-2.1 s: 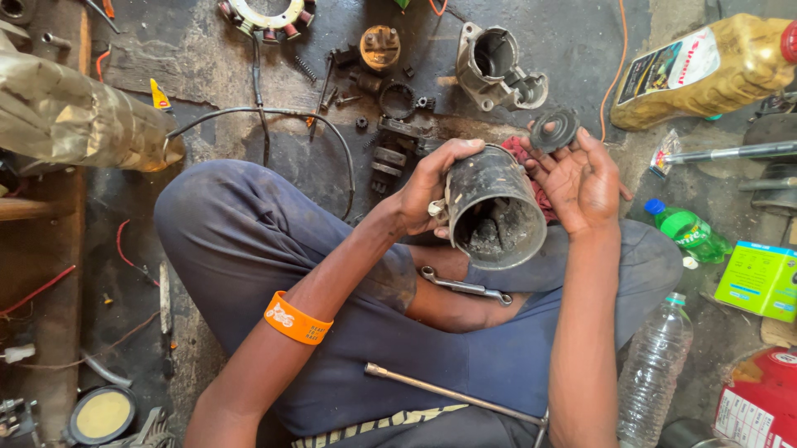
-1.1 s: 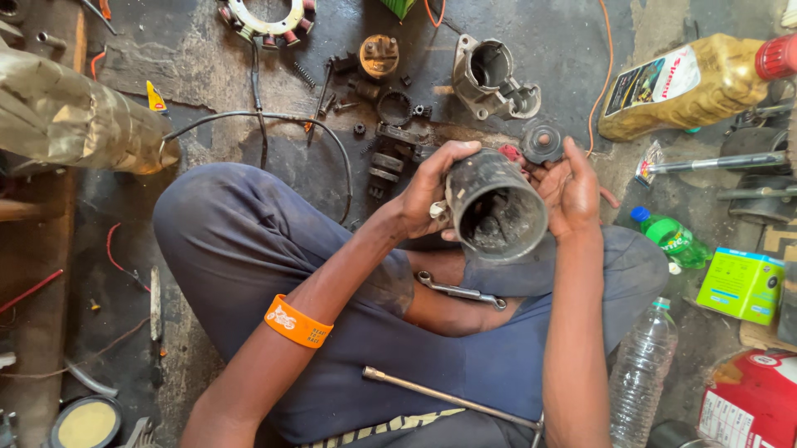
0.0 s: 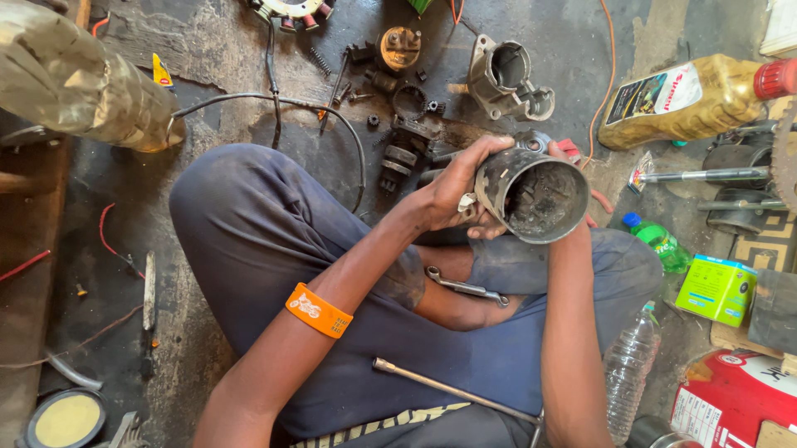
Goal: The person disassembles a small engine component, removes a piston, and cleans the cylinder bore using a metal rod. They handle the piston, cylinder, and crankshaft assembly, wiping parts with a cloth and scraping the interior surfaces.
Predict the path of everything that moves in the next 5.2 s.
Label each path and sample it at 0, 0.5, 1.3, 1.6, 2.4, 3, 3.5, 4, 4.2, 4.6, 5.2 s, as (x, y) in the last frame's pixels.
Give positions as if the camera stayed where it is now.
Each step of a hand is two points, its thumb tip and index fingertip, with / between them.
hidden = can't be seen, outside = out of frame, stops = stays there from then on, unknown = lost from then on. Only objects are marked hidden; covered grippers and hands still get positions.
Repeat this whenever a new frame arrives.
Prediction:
cylindrical metal motor housing: (532, 195) (530, 186) (267, 18) (317, 4) (529, 151) (550, 146) (515, 232) (494, 220) (491, 222) (504, 216) (515, 234)
small round toothed metal disc: (533, 143) (535, 137) (394, 117) (434, 105) (358, 119) stops
left hand: (504, 136)/(516, 208) (500, 130)/(518, 196) (203, 12)/outside (230, 2)/(313, 2) (510, 157)/(515, 95) (528, 212)/(532, 94) (542, 253)/(550, 185) (523, 230)/(533, 183) (520, 222)/(528, 183) (520, 226)/(553, 158) (502, 260)/(548, 185)
right hand: (555, 142)/(534, 143) (563, 144)/(537, 141) (398, 129)/(402, 110) (425, 117)/(421, 108) (575, 164)/(525, 140) (601, 148)/(531, 141) (547, 245)/(485, 202) (518, 266)/(460, 202) (511, 259)/(455, 213) (509, 253)/(471, 201) (495, 277)/(510, 206)

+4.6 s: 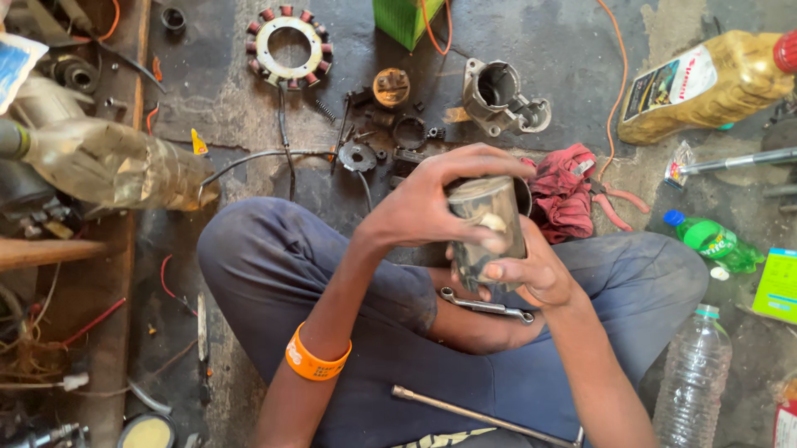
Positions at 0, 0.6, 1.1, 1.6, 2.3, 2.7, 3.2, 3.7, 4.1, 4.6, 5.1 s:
cylindrical metal motor housing: (487, 231) (506, 248) (528, 256) (426, 150) (489, 187) (489, 186) (500, 202) (496, 196) (495, 188) (495, 193) (493, 217)
red-handled pliers: (605, 198) (605, 198) (605, 198) (605, 198) (601, 171) (660, 202) (558, 249) (563, 267) (584, 271) (561, 238) (638, 281)
left hand: (495, 243)/(524, 170) (487, 277)/(531, 196) (532, 248)/(557, 198) (380, 114)/(434, 109) (471, 130)/(507, 152) (492, 151)/(506, 145) (507, 164)/(500, 153) (507, 157)/(495, 150) (509, 151)/(488, 143) (517, 168)/(493, 150) (514, 181)/(502, 162)
right hand: (497, 269)/(464, 218) (491, 293)/(505, 219) (570, 263)/(531, 243) (482, 326)/(485, 303) (593, 184)/(617, 165) (680, 212)/(655, 226) (548, 276)/(560, 234) (555, 280)/(569, 240) (560, 274)/(577, 235) (565, 272)/(581, 239) (614, 301)/(636, 262)

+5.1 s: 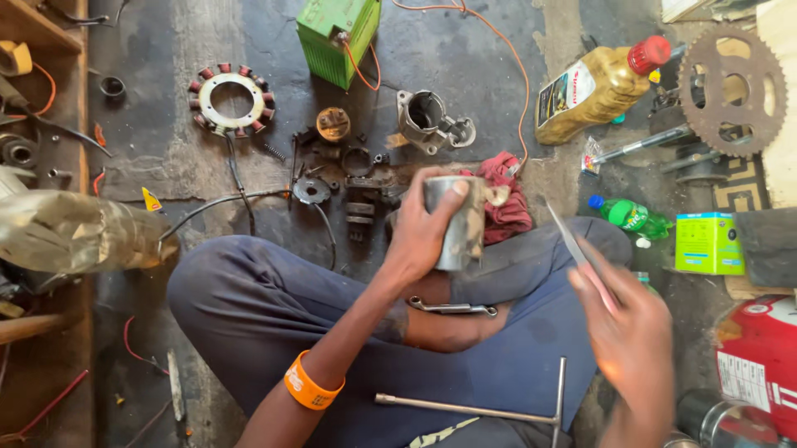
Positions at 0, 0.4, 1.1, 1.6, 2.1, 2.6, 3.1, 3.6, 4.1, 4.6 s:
cylindrical metal motor housing: (455, 221) (435, 207) (448, 218) (455, 220) (461, 213) (471, 234) (464, 226) (466, 227) (457, 242) (453, 232)
red-handled pliers: (580, 256) (575, 281) (592, 267) (553, 286) (563, 291) (541, 344) (549, 243) (600, 326) (562, 262) (565, 270)
left hand: (466, 187)/(454, 175) (449, 180)/(433, 164) (440, 180)/(446, 176) (464, 208)/(448, 164) (485, 246)/(448, 185) (487, 266)/(445, 195) (484, 259)/(444, 188) (481, 262)/(447, 197) (458, 223)/(469, 213) (461, 216)/(468, 209)
right hand: (565, 275)/(575, 240) (533, 285)/(540, 248) (542, 275)/(549, 239) (543, 325)/(543, 288) (557, 333)/(563, 289) (539, 326)/(534, 302) (535, 282)/(535, 267) (548, 309)/(555, 280) (553, 284)/(542, 261) (541, 306)/(551, 269)

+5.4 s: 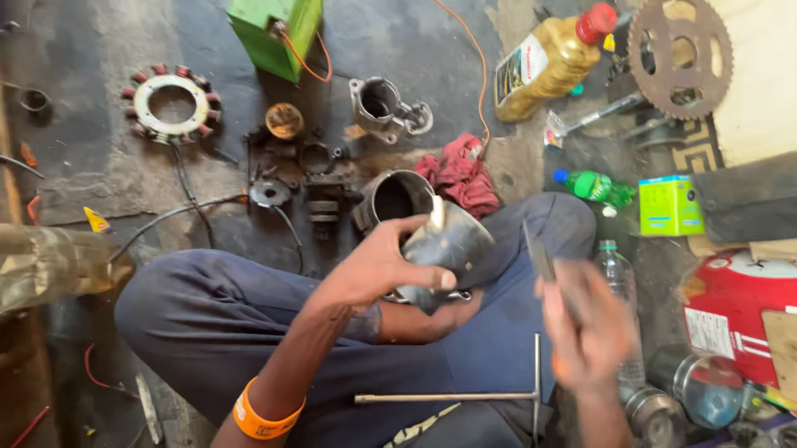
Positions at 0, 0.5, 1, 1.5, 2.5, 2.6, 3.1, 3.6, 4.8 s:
cylindrical metal motor housing: (446, 254) (449, 269) (440, 270) (432, 255) (445, 242) (447, 243) (442, 242) (422, 239) (428, 239)
red-handled pliers: (545, 271) (506, 288) (525, 266) (539, 347) (494, 311) (494, 281) (476, 335) (496, 278) (481, 258)
left hand: (453, 291)/(460, 243) (449, 285)/(453, 243) (442, 285)/(445, 240) (436, 275)/(440, 233) (450, 278)/(418, 213) (450, 279)/(421, 217) (452, 282)/(415, 208) (431, 265)/(402, 217) (438, 284)/(401, 236)
right hand: (540, 277)/(544, 248) (513, 275)/(515, 247) (520, 279)/(523, 252) (513, 310)/(511, 281) (504, 322)/(495, 303) (501, 312)/(490, 286) (480, 330)/(474, 317) (494, 312)/(499, 265) (487, 290)/(479, 268)

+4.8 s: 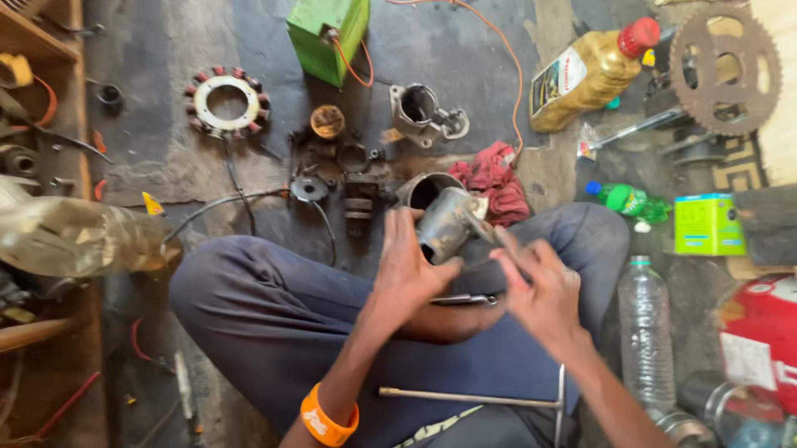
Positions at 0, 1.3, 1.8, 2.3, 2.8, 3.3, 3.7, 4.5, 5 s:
cylindrical metal motor housing: (448, 224) (420, 231) (453, 252) (476, 274) (476, 257) (508, 242) (510, 124) (482, 140) (482, 140)
red-handled pliers: (501, 244) (466, 188) (466, 199) stops
left hand: (456, 269)/(421, 220) (410, 250)/(410, 219) (455, 286)/(445, 224) (455, 289)/(470, 231) (467, 297)/(456, 227) (455, 263)/(455, 235) (450, 254)/(450, 232) (460, 266)/(459, 241) (470, 263)/(472, 237)
right hand: (505, 277)/(499, 255) (479, 206)/(486, 174) (453, 296)/(454, 237) (451, 296)/(480, 240) (464, 294)/(485, 231) (522, 244)/(499, 221) (477, 146)/(519, 102) (549, 183)/(594, 166) (545, 189)/(585, 179)

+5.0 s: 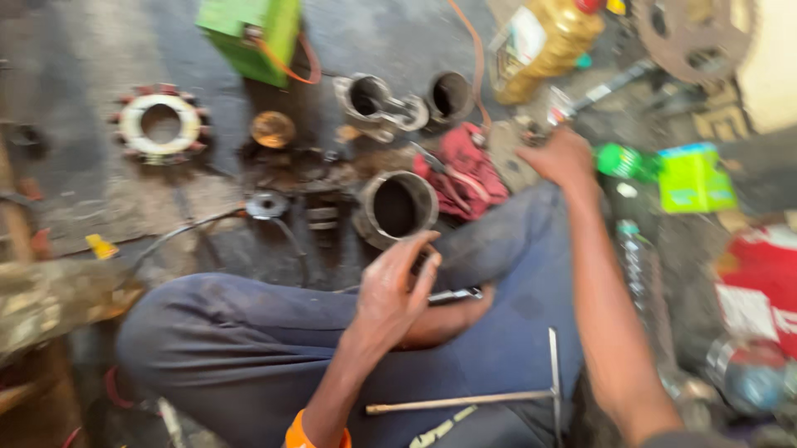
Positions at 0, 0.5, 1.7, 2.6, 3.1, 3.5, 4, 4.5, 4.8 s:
round brush holder plate: (536, 134) (407, 231) (399, 250) (396, 253) (399, 257) (400, 255) stops
left hand: (440, 257)/(438, 229) (379, 195)/(425, 198) (376, 209)/(427, 226) (374, 202)/(423, 242) (377, 202)/(420, 243) (383, 203)/(419, 256) (407, 217)/(423, 257) (407, 214)/(421, 255) (405, 212)/(426, 247)
right hand: (520, 150)/(560, 133) (425, 257)/(442, 189) (419, 255)/(422, 230) (440, 243)/(419, 230) (438, 245)/(420, 238) (435, 247)/(426, 245) (441, 255)/(433, 246) (443, 255)/(429, 245) (447, 249)/(431, 232)

